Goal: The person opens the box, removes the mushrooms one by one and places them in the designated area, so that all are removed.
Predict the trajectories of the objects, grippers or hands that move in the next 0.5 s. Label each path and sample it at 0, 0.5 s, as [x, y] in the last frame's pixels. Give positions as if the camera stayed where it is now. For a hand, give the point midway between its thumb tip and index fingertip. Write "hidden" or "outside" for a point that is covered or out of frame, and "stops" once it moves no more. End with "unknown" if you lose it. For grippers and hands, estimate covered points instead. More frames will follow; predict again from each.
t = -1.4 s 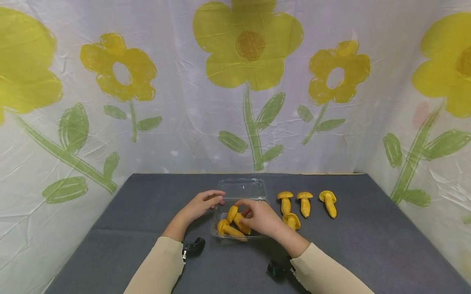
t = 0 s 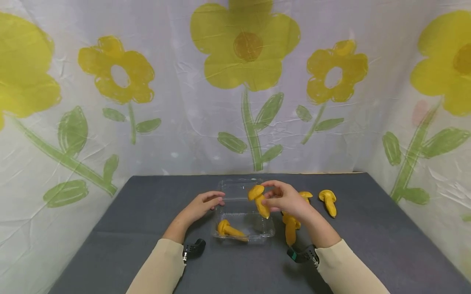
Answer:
yellow toy mushroom: [260, 201] [281, 207]
right hand: [257, 193] [277, 199]

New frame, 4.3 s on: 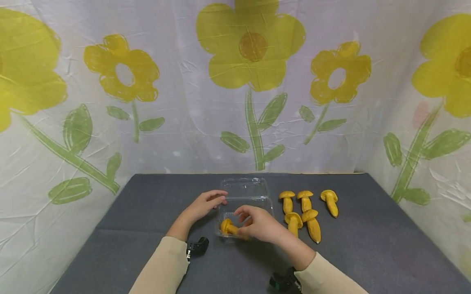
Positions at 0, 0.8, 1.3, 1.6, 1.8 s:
yellow toy mushroom: [233, 229] [231, 228] [233, 226] [236, 218] [243, 215]
right hand: [230, 223] [226, 226] [228, 222] [233, 213] [239, 205]

